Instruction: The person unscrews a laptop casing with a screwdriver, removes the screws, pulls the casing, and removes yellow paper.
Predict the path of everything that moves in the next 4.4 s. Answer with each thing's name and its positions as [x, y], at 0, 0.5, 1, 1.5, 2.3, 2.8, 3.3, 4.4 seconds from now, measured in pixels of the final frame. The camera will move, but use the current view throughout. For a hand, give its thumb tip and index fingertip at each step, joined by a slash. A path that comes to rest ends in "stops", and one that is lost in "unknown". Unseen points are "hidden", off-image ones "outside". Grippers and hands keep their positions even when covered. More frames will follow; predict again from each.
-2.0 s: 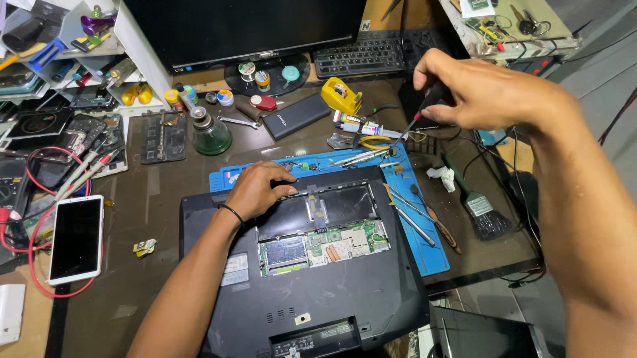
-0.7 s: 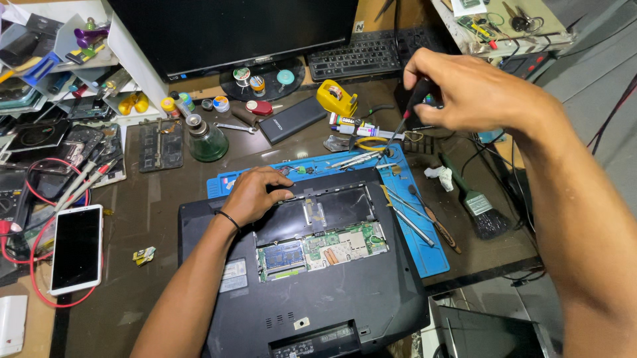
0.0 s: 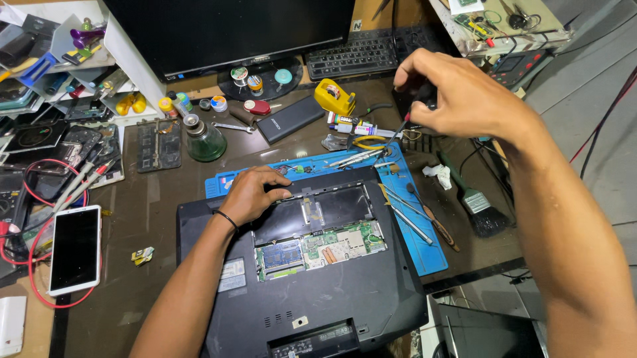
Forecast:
red and black screwdriver: [406, 119] [408, 117] [405, 118] [407, 116] [419, 139] [415, 154] [383, 166] [391, 164]
left hand: [290, 195]/[290, 183] [290, 195]/[290, 183] [290, 195]/[289, 183] [290, 194]/[289, 183] [309, 189]/[310, 182] [301, 179]/[304, 173] [317, 188]/[321, 182] [266, 196]/[271, 186]
right hand: [410, 108]/[401, 85] [404, 91]/[398, 76] [404, 102]/[403, 81] [411, 92]/[414, 77] [445, 110]/[456, 104] [438, 131]/[447, 121] [403, 142]/[409, 132] [418, 144]/[434, 143]

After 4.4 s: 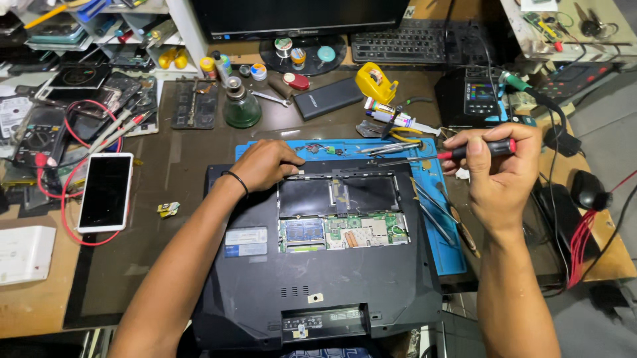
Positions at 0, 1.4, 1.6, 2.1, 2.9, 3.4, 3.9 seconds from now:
red and black screwdriver: [443, 156] [243, 139] [227, 139] [155, 108] [159, 107] [164, 114] [160, 108]
left hand: [297, 171]/[303, 162] [202, 177]/[204, 156] [202, 177]/[205, 157] [194, 182]/[202, 160] [198, 181]/[205, 162] [203, 178]/[206, 161] [210, 177]/[206, 159]
right hand: [478, 139]/[496, 140] [254, 125]/[265, 117] [236, 123]/[245, 115] [156, 97]/[127, 63] [134, 114]/[158, 90] [163, 106]/[155, 77] [138, 100]/[148, 71]

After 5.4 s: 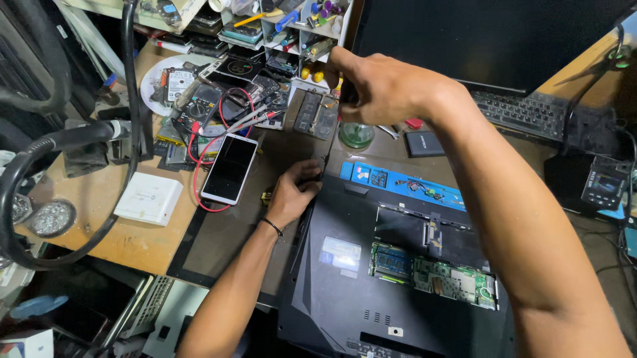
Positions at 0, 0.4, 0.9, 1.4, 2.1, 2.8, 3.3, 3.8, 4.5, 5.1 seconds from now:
red and black screwdriver: [338, 117] [340, 111] [346, 98] [337, 95] [341, 107] [391, 128] [382, 126] [358, 175] [342, 120] [344, 118]
left hand: [317, 185]/[317, 165] [318, 186]/[317, 164] [322, 187]/[318, 167] [321, 186]/[321, 172] [322, 187]/[322, 173] [324, 191]/[322, 170] [322, 192]/[324, 172] [322, 191]/[327, 173] [320, 190]/[319, 168] [319, 190]/[321, 172]
right hand: [332, 115]/[334, 86] [323, 95]/[339, 78] [329, 70]/[346, 72] [325, 79]/[328, 70] [326, 100]/[333, 86] [398, 108]/[402, 102] [385, 122]/[391, 103] [361, 184]/[370, 184] [329, 105]/[340, 98] [328, 106]/[340, 90]

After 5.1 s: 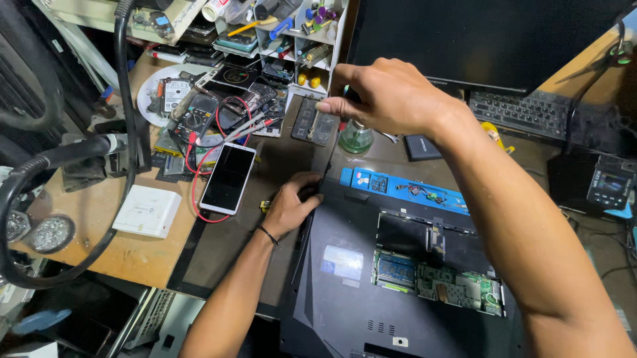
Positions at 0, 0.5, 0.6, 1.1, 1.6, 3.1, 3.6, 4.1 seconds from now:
red and black screwdriver: [341, 125] [343, 125] [346, 128] [396, 125] [434, 193] [554, 262] [611, 294] outside
left hand: [319, 196]/[321, 177] [317, 195]/[321, 176] [318, 192]/[322, 176] [322, 180]/[320, 180] [348, 192]/[353, 186] unknown
right hand: [324, 114]/[336, 96] [342, 121]/[345, 89] [334, 116]/[345, 93] [407, 108]/[414, 109] [454, 188]/[455, 190] [601, 266]/outside outside outside

